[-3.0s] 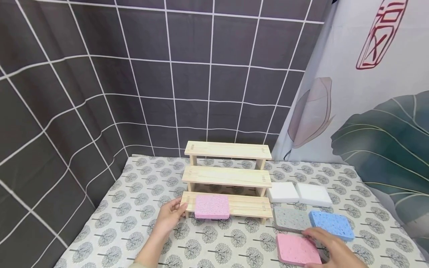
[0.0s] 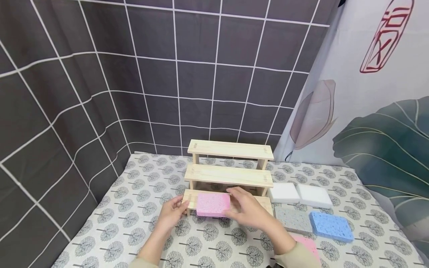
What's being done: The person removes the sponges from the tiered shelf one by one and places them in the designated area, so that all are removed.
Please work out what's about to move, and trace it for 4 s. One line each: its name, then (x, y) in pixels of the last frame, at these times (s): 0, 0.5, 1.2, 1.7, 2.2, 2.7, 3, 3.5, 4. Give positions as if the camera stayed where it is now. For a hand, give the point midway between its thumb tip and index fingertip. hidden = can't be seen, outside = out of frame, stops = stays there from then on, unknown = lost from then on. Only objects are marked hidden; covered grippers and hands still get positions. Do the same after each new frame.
light pink sponge: (214, 205) (214, 205) (219, 204) (229, 206) (249, 211) (267, 217) (279, 221) (296, 227) (314, 236)
right hand: (227, 202) (221, 206) (226, 206) (237, 208) (256, 211) (274, 218) (286, 223) (302, 231) (320, 240)

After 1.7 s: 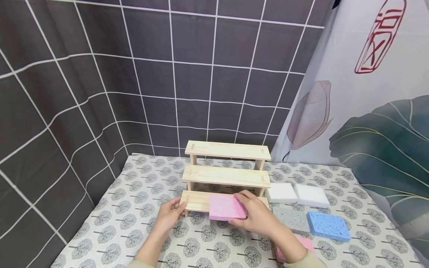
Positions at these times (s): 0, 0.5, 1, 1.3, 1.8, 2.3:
light pink sponge: (227, 207) (246, 211) (265, 217) (277, 220) (293, 227) (311, 235)
right hand: (235, 209) (254, 212) (272, 218) (283, 223) (299, 231) (317, 239)

